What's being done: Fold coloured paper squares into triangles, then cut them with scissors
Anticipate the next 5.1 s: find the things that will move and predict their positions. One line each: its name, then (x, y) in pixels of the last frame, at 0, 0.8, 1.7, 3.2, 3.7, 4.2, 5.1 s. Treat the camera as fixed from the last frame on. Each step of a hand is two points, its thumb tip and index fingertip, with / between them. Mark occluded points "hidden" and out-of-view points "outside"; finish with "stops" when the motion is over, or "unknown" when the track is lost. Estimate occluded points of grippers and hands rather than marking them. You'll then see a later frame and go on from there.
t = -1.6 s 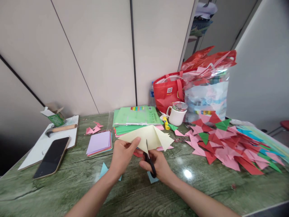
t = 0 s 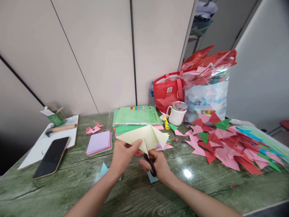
pale yellow folded paper: (144, 137) (144, 138) (142, 137) (143, 139) (143, 138) (145, 142) (145, 143)
left hand: (143, 141)/(143, 146) (138, 137)/(138, 141) (139, 138)/(140, 138) (140, 139)/(139, 140) (139, 137)/(138, 136) (140, 139)/(139, 144) (141, 140)/(139, 147)
right hand: (137, 163)/(142, 161) (139, 174)/(135, 154) (140, 162)/(141, 156) (139, 162)/(140, 157) (139, 161)/(143, 158) (140, 161)/(143, 152) (138, 162)/(145, 156)

